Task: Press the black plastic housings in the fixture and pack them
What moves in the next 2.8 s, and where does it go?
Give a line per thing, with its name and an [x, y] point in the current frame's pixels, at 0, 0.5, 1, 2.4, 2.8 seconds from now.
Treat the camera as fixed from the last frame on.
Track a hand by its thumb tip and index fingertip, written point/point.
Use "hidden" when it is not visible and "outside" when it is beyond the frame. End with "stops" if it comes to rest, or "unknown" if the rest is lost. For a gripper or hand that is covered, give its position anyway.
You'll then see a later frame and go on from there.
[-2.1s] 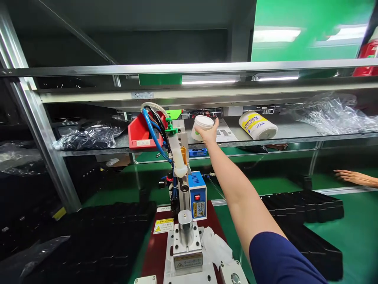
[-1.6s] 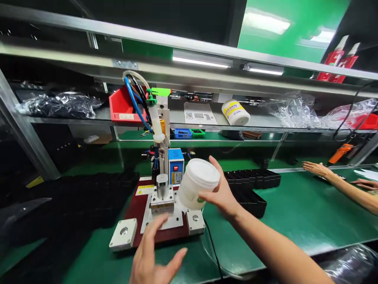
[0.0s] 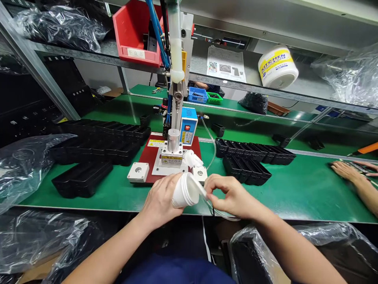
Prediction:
white plastic grease jar: [183, 192] [172, 188] [187, 196] [167, 187] [169, 189]
round white jar lid: [199, 190] [213, 185] [208, 196] [230, 202] [232, 208]
left hand: [180, 200]/[184, 175] [173, 197]/[165, 174] [186, 207]/[181, 180] [175, 196]/[159, 176] [177, 199]/[160, 177]
right hand: [209, 197]/[208, 199] [227, 185]/[224, 188] [222, 208]/[221, 212] [242, 211]/[239, 211] [242, 220]/[241, 221]

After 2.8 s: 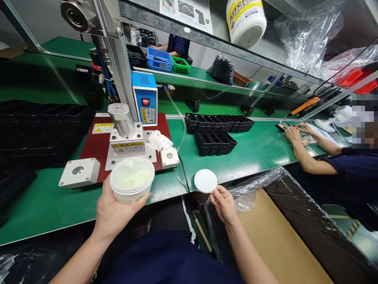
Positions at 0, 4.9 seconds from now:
right hand: [214, 190]/[213, 190] [200, 152]/[192, 167]

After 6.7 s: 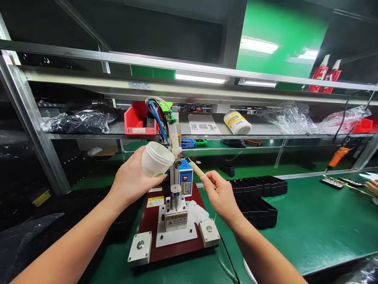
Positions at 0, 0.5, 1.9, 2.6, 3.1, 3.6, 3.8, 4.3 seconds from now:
white plastic grease jar: [157, 159] [159, 158] [157, 163] [153, 167] [151, 168] [153, 170] stops
metal tweezers: [196, 169] [199, 171] [194, 168] [190, 162] [195, 166] [183, 149] [170, 149] [161, 146]
left hand: [162, 174]/[151, 148] [162, 171]/[153, 144] [159, 175]/[145, 149] [159, 177]/[141, 153] [160, 180]/[137, 155] [161, 182]/[141, 158] [161, 183]/[141, 159] [160, 184]/[142, 161]
right hand: [202, 177]/[203, 185] [205, 178]/[206, 183] [214, 169]/[218, 171] [200, 162]/[206, 168] [205, 162]/[211, 172] [193, 148]/[203, 145] [178, 147]/[192, 147] [179, 143]/[184, 151]

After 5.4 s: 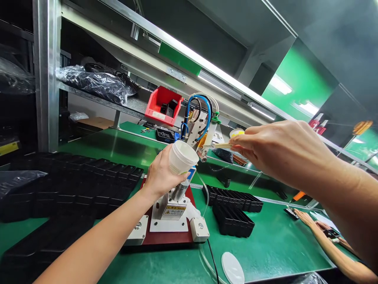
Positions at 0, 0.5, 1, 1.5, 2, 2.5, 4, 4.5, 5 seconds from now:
white plastic grease jar: [182, 158] [188, 154] stops
metal tweezers: [219, 146] [227, 150] [232, 155] [233, 161] [233, 163] [232, 161] [220, 162] [221, 168] [217, 174]
left hand: [186, 171]/[174, 144] [192, 168]/[182, 139] [196, 167]/[185, 138] [198, 166]/[185, 137] [200, 167]/[186, 138] [198, 167]/[187, 138] [197, 166]/[182, 138] [198, 166]/[185, 138] [198, 167]/[185, 137]
right hand: [245, 144]/[249, 152] [246, 153]/[240, 152] [250, 164]/[244, 160] [248, 172]/[242, 165] [247, 176]/[241, 168] [252, 170]/[240, 166] [228, 170]/[221, 168] [228, 177]/[221, 173] [220, 185]/[216, 178]

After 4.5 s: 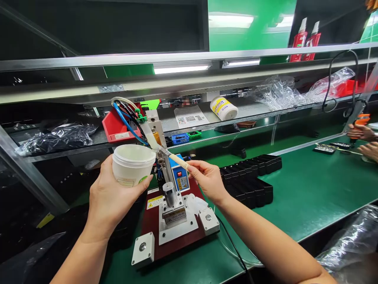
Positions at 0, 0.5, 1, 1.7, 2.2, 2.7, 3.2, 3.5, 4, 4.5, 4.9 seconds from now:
metal tweezers: [178, 161] [176, 170] [173, 172] [167, 163] [180, 159] [170, 155] [165, 164] [175, 167] [175, 168] [161, 176] [163, 176]
right hand: [187, 167]/[184, 165] [182, 180]/[179, 173] [181, 183]/[178, 176] [190, 174]/[178, 168] [205, 171]/[191, 163] [198, 164]/[183, 159] [185, 170]/[172, 165] [203, 176]/[185, 170] [188, 167]/[184, 167] [189, 193]/[171, 183] [188, 189]/[172, 178]

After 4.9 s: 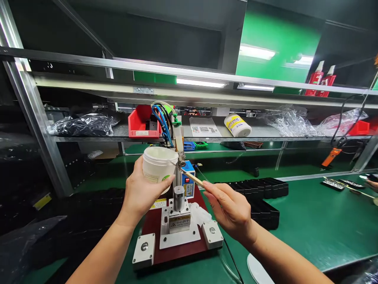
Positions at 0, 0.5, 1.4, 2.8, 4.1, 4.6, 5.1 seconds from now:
white plastic grease jar: [159, 166] [157, 167] [148, 188] [151, 193] [141, 197] [137, 199] [150, 195]
metal tweezers: [192, 177] [194, 177] [201, 167] [205, 159] [186, 166] [184, 166] [186, 172]
left hand: [171, 175]/[151, 155] [168, 178]/[147, 155] [160, 192]/[145, 175] [162, 197]/[146, 182] [151, 206]/[136, 185] [148, 208]/[134, 186] [160, 207]/[139, 182]
right hand: [211, 194]/[204, 181] [210, 188]/[201, 184] [224, 181]/[213, 174] [224, 169]/[208, 164] [197, 182]/[190, 175] [190, 180]/[187, 171] [211, 200]/[194, 186]

